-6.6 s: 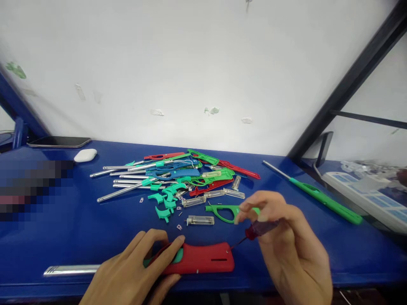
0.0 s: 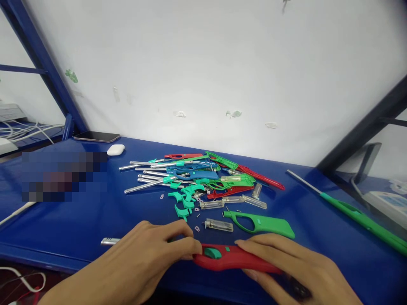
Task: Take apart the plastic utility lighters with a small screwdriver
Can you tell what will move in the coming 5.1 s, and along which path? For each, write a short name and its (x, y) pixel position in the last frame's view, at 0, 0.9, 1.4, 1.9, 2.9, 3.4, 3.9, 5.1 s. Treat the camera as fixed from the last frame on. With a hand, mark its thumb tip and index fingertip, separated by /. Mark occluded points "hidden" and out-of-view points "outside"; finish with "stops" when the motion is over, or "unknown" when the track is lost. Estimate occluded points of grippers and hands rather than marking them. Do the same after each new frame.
small dark red screwdriver: (296, 287) (278, 279) (301, 284) (330, 290) (273, 277) (275, 282) (300, 275) (263, 250)
red utility lighter body: (234, 258) (233, 262) (231, 261) (232, 262) (226, 261) (226, 264) (229, 261) (225, 267)
red lighter cover shell: (235, 256) (235, 259) (259, 255) (283, 251) (297, 253) stops
clear fuel tank: hidden hidden (245, 255) (246, 256) (243, 255) (238, 252) (257, 242) (231, 220)
metal lighter tube with wires: (112, 242) (115, 255) (117, 250) (136, 230) (132, 228) (137, 232) (134, 233) (127, 234)
teal lighter trigger: (214, 252) (212, 259) (211, 253) (213, 254) (190, 219) (188, 215) stops
left hand: (160, 249)/(204, 261) (173, 252)/(209, 240) (169, 244)/(205, 240) (190, 246)/(209, 247) (189, 230)/(201, 227) (201, 252)/(216, 254) (196, 250)/(214, 253) (201, 211)/(205, 215)

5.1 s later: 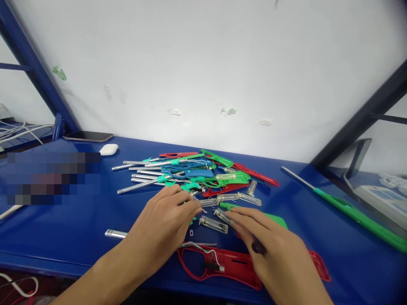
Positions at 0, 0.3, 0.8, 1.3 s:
small dark red screwdriver: (257, 246) (272, 293) (267, 291) (277, 288)
metal lighter tube with wires: (118, 235) (113, 233) (109, 240) (89, 222)
left hand: (196, 209)/(199, 213) (170, 248)/(182, 231) (164, 247)/(180, 235) (163, 221)/(167, 228)
right hand: (245, 227)/(224, 216) (238, 281)/(228, 249) (234, 279)/(225, 252) (239, 265)/(233, 244)

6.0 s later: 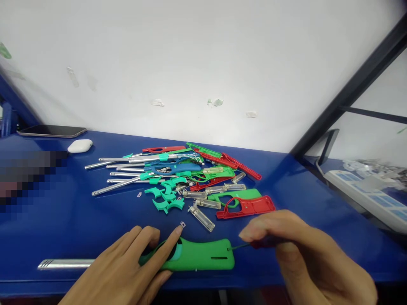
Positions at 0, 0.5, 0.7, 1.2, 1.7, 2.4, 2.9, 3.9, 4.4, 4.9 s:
small dark red screwdriver: (262, 242) (259, 241) (263, 237) (261, 231) (263, 228) (262, 222) (263, 227) (261, 228) (279, 225) (252, 245)
right hand: (274, 235)/(256, 226) (258, 240)/(253, 232) (264, 233)/(257, 230) (261, 232)/(260, 213) (257, 229)/(266, 212) (258, 223)/(269, 216) (249, 232)/(278, 232) (236, 231)/(258, 203) (265, 227)/(273, 198) (230, 242)/(230, 254)

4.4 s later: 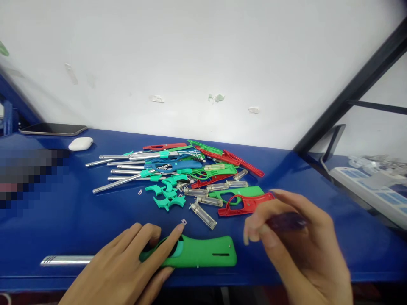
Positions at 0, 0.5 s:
small dark red screwdriver: (283, 223) (254, 243)
right hand: (268, 225)/(277, 195) (232, 240)/(231, 251)

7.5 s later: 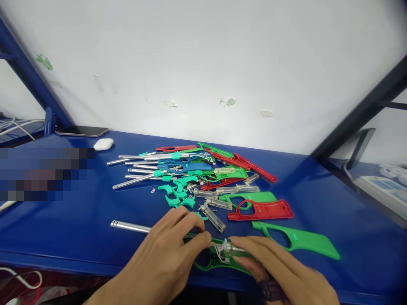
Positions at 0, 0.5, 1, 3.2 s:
clear fuel tank: hidden hidden (231, 237) (227, 215)
metal lighter tube with wires: (131, 227) (124, 228) (120, 227) (123, 149)
left hand: (197, 239)/(213, 245) (202, 236)/(213, 219) (194, 227)/(210, 234) (190, 144)/(190, 141)

